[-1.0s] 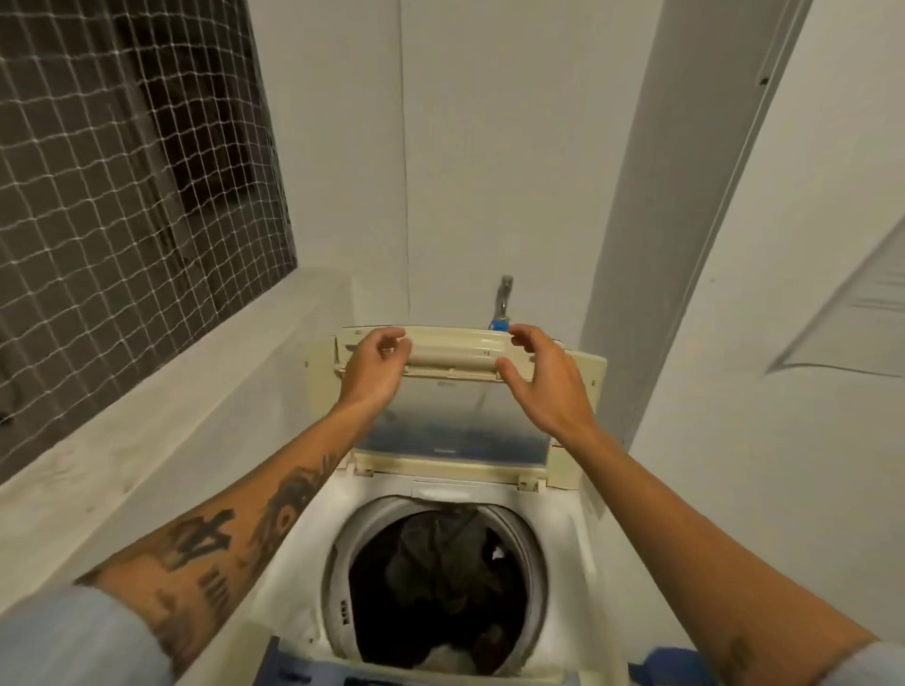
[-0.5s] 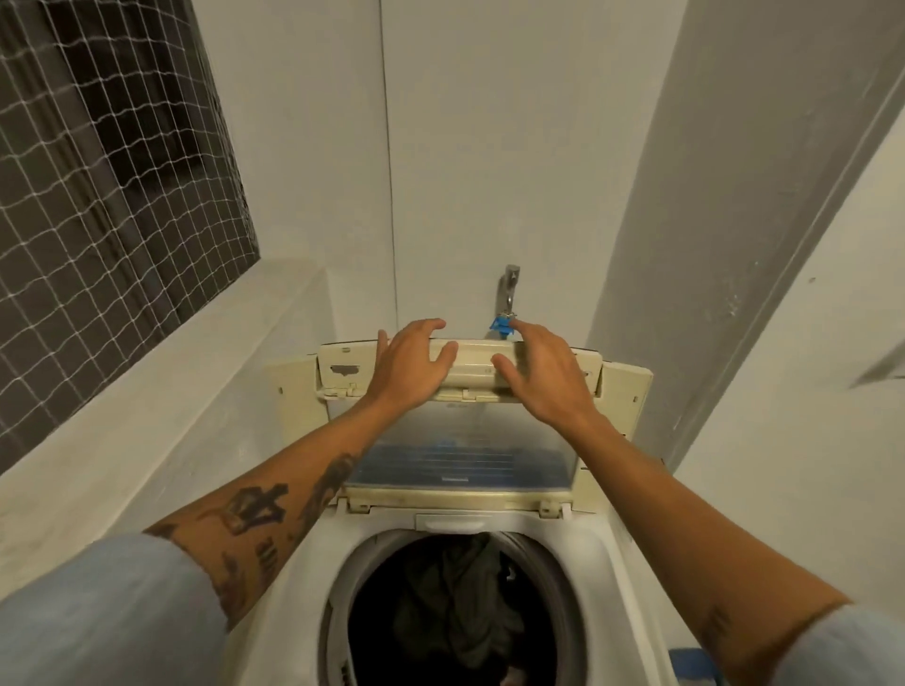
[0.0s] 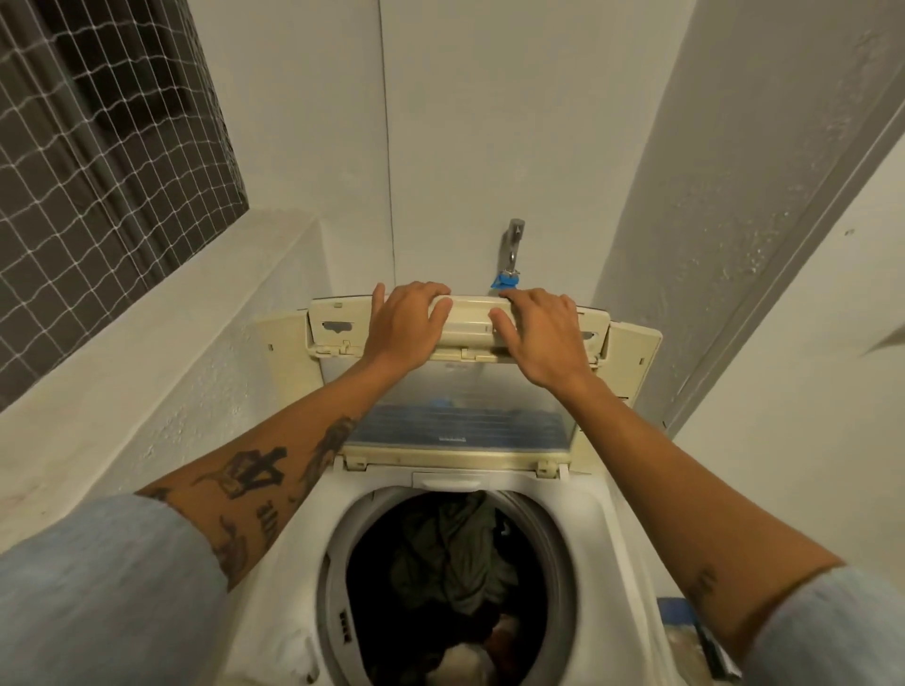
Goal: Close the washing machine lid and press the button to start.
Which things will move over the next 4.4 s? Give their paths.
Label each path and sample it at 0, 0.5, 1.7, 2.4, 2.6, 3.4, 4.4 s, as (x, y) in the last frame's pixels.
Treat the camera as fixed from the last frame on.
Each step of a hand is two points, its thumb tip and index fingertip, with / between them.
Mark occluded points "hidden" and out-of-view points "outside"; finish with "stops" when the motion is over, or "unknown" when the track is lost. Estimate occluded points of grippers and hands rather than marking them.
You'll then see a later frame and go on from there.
blue and cream washing machine lid: (458, 385) (468, 408) (446, 598) (449, 592) (447, 600) (447, 610) (447, 610)
left hand: (444, 295)/(446, 289) (451, 336)/(447, 328) outside outside/(436, 675) outside/(436, 670) outside outside
right hand: (497, 309)/(503, 299) (510, 341)/(506, 336) outside/(482, 681) outside/(477, 666) outside/(484, 684) outside outside

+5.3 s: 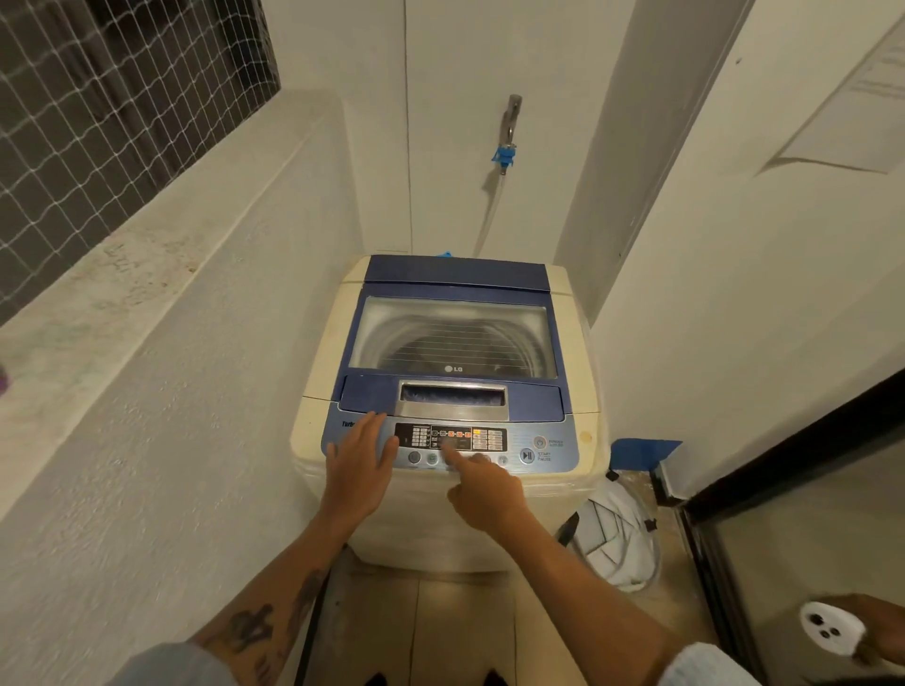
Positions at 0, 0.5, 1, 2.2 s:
left hand: (393, 437)/(378, 416) (380, 442)/(366, 416) (393, 438)/(378, 417) (423, 422)/(413, 402)
right hand: (455, 485)/(443, 442) (443, 506)/(434, 450) (459, 504)/(450, 440) (535, 498)/(535, 442)

